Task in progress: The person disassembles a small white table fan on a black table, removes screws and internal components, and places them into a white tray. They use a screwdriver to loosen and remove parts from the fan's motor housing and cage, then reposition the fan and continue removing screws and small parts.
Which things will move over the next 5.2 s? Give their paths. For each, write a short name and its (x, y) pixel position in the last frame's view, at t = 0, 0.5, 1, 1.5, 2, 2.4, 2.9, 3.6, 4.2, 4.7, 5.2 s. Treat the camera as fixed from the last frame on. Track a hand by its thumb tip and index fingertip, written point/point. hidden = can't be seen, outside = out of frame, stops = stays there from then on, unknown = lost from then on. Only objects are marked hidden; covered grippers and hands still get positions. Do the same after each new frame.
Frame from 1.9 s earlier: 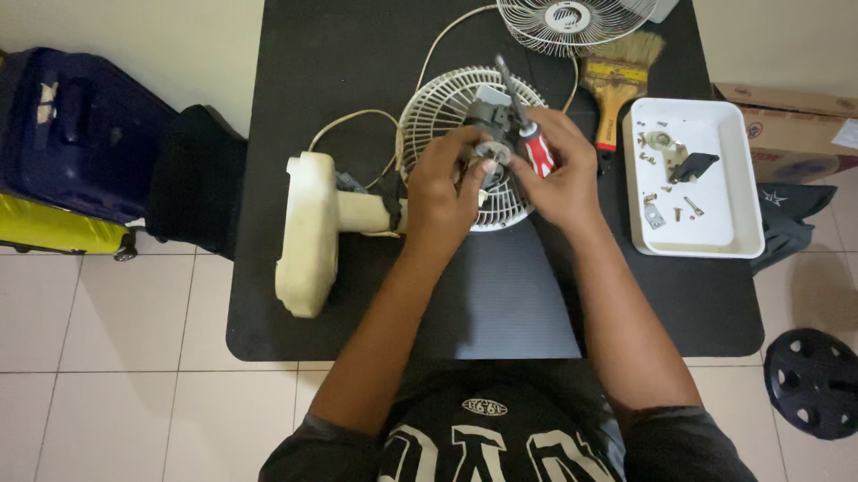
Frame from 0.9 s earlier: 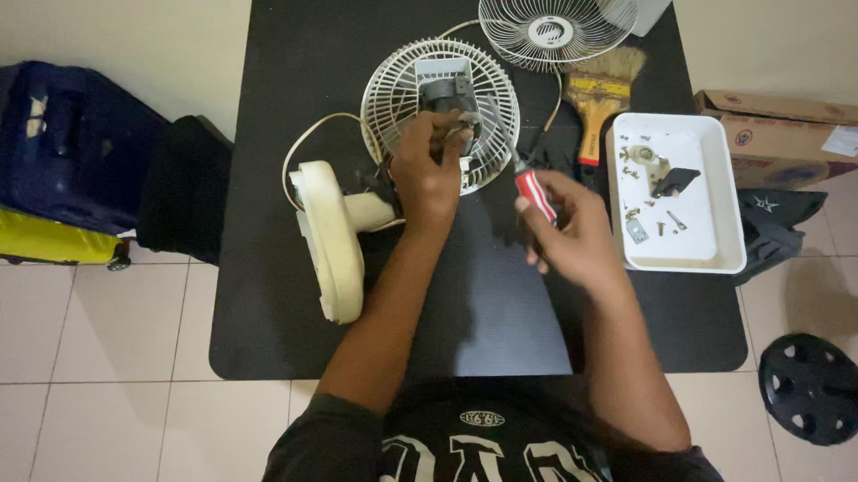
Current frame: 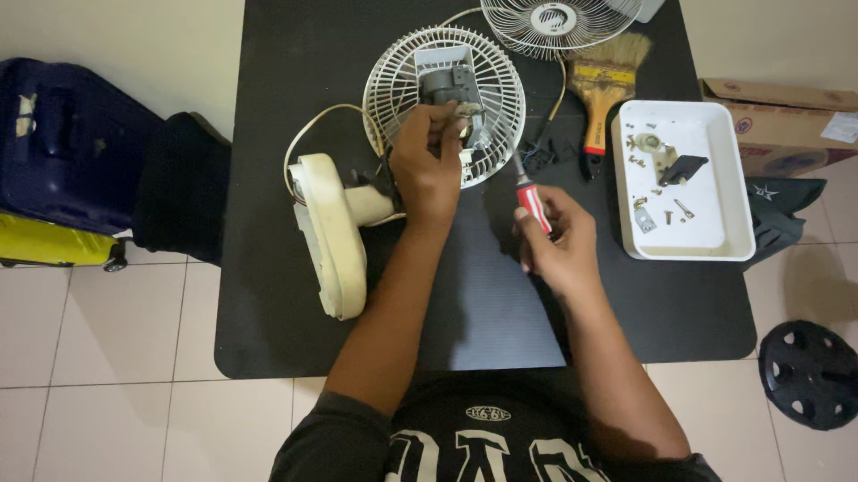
red and white flag-pattern screwdriver: (527, 193) (607, 160) (579, 184) (561, 137) (524, 110) (505, 117) (497, 118) (490, 117) (505, 109) (517, 153) (486, 199)
white table fan with exposed motor: (442, 99) (447, 96) (446, 96) (437, 93) (433, 90) (434, 92) (431, 90) (427, 90) (432, 90) stops
left hand: (458, 119)/(453, 112) (460, 130)/(457, 101) (456, 136)/(454, 104) (470, 136)/(448, 98) (472, 134)/(443, 98) (460, 133)/(444, 100) (455, 130)/(441, 100) (435, 121)/(433, 99) (444, 121)/(435, 101) stops
right hand: (522, 211)/(521, 196) (588, 182)/(595, 181) (590, 197)/(589, 193) (527, 166)/(529, 164) (488, 127)/(492, 121) (473, 128)/(475, 117) (467, 124)/(471, 114) (461, 123)/(467, 114) (466, 122)/(475, 122) (506, 176)/(512, 162) (478, 219)/(488, 195)

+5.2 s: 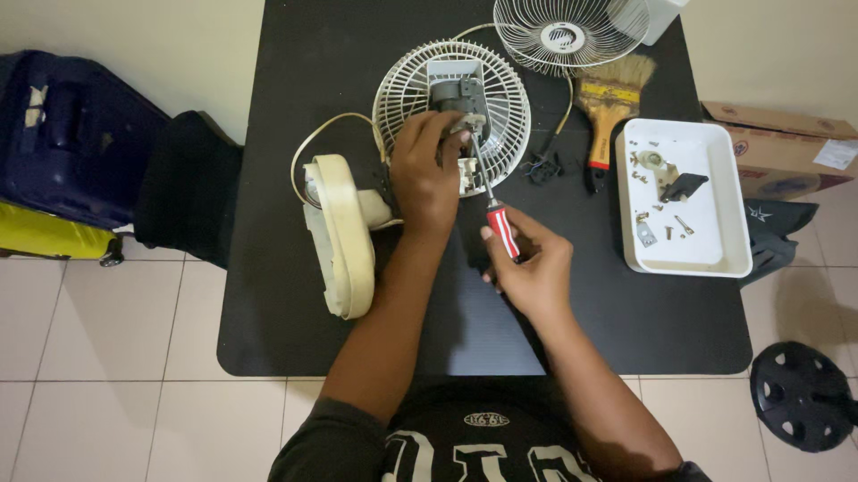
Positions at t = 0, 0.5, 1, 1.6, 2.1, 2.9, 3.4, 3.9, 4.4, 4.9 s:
red and white flag-pattern screwdriver: (495, 212) (500, 210) (509, 205) (525, 162) (520, 157) (507, 164) (504, 167) (511, 162) stops
white table fan with exposed motor: (450, 104) (451, 105) (457, 98) (455, 82) (451, 72) (453, 68) stops
left hand: (462, 132)/(454, 117) (463, 133)/(454, 116) (465, 121)/(463, 112) (450, 103)/(458, 77) (476, 111)/(468, 76) (467, 104)/(472, 72) (464, 105)/(471, 74) (463, 105)/(468, 72) (464, 110)/(466, 73) (466, 114)/(467, 72)
right hand: (486, 231)/(497, 207) (491, 230)/(500, 205) (507, 220)/(508, 212) (530, 189)/(546, 170) (527, 179)/(546, 180) (511, 189)/(525, 181) (506, 190)/(507, 192) (513, 189)/(519, 189) stops

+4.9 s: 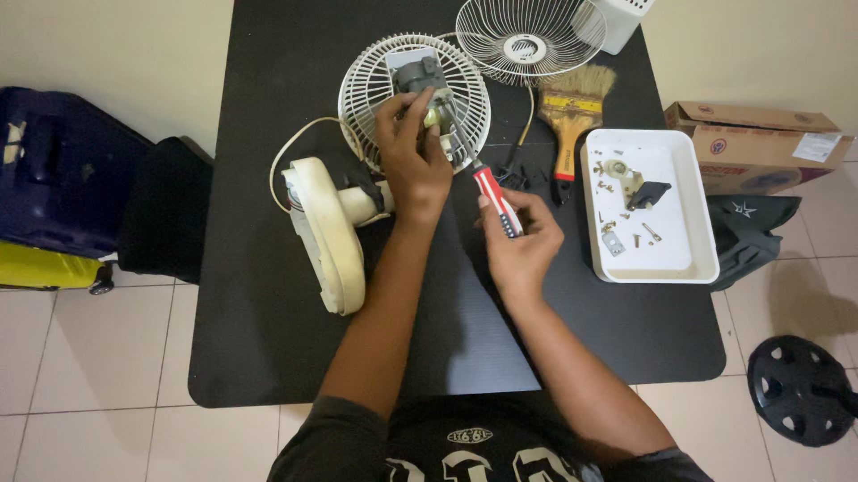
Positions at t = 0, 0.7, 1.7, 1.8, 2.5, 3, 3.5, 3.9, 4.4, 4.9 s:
right hand: (487, 202)/(497, 200) (495, 192)/(495, 198) (490, 198)/(494, 200) (483, 200)/(495, 199) (476, 204)/(503, 202) (482, 204)/(508, 202) (471, 207)/(495, 199) (484, 198)/(489, 204) (470, 206)/(491, 203) (468, 207)/(492, 201)

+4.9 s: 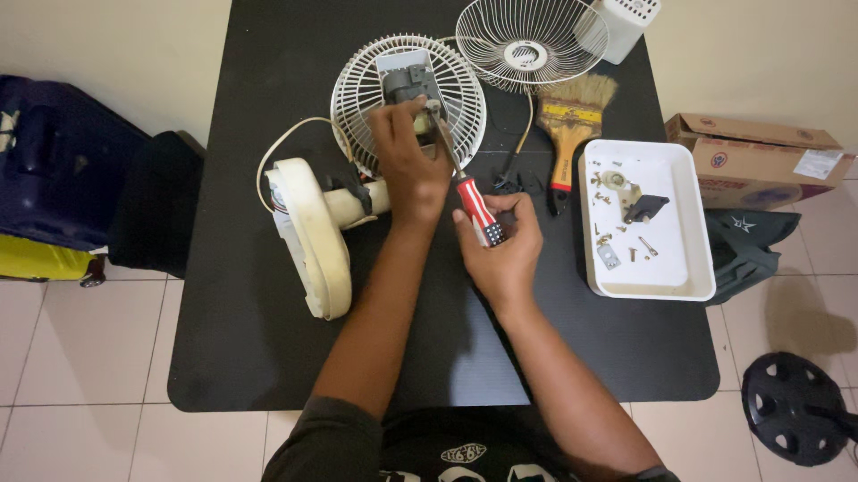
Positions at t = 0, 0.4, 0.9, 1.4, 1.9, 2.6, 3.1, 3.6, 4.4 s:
left hand: (442, 127)/(421, 101) (445, 130)/(429, 100) (441, 129)/(424, 97) (444, 131)/(427, 102) (442, 129)/(427, 102) (441, 129)/(423, 102) (439, 132)/(423, 102) (413, 113)/(418, 99) (413, 107)/(418, 101)
right hand: (463, 212)/(489, 206) (480, 205)/(477, 207) (471, 208)/(484, 196) (480, 201)/(471, 214) (477, 202)/(468, 215) (474, 203)/(463, 218) (467, 210)/(469, 210) (469, 205)/(476, 205) (473, 202)/(471, 210)

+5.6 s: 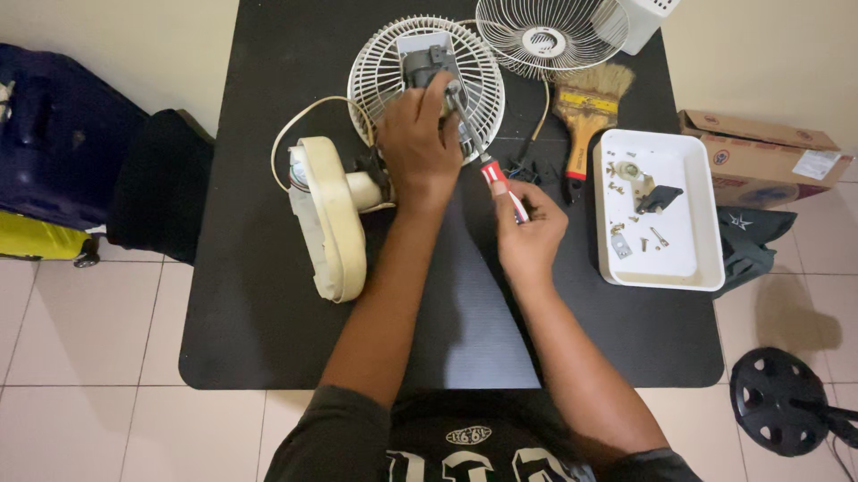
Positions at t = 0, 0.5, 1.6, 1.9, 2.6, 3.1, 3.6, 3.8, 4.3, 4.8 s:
left hand: (456, 115)/(449, 74) (451, 121)/(442, 83) (451, 119)/(445, 86) (452, 118)/(444, 86) (449, 114)/(451, 78) (451, 115)/(449, 76) (451, 118)/(452, 75) (448, 117)/(453, 77) (452, 116)/(454, 76) (440, 107)/(431, 76)
right hand: (500, 182)/(498, 190) (505, 186)/(513, 186) (500, 188)/(511, 185) (490, 191)/(509, 185) (490, 187)/(496, 193) (480, 189)/(489, 199) (484, 187)/(479, 199) (484, 187)/(477, 201) (489, 186)/(489, 196) (477, 196)/(490, 192)

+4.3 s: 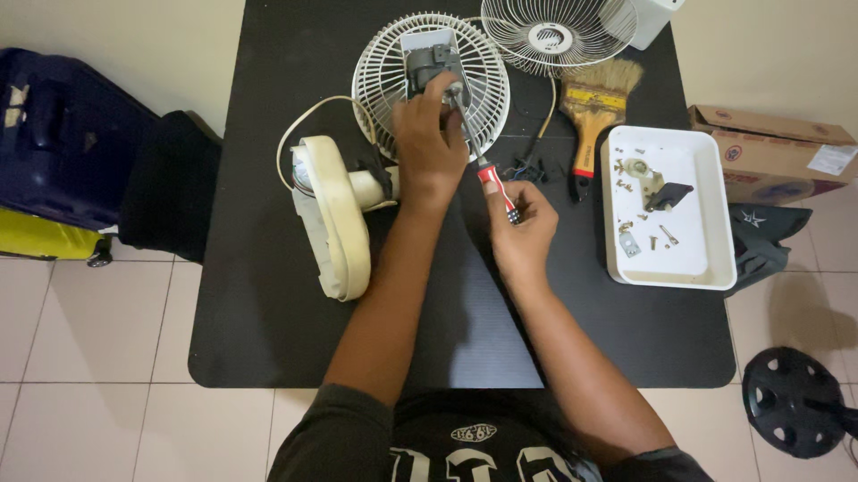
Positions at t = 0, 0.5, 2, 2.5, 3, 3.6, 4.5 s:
red and white flag-pattern screwdriver: (487, 171) (479, 170) (509, 163) (509, 163) (509, 163) (533, 158) (512, 171)
left hand: (454, 117)/(456, 77) (442, 107)/(433, 77) (455, 117)/(439, 94) (457, 119)/(444, 100) (457, 118)/(446, 103) (456, 122)/(444, 106) (466, 140)/(450, 116)
right hand: (492, 186)/(492, 196) (480, 197)/(493, 193) (511, 186)/(525, 185) (511, 185)/(525, 185) (511, 187)/(524, 187) (531, 187)/(547, 162) (494, 198)/(511, 173)

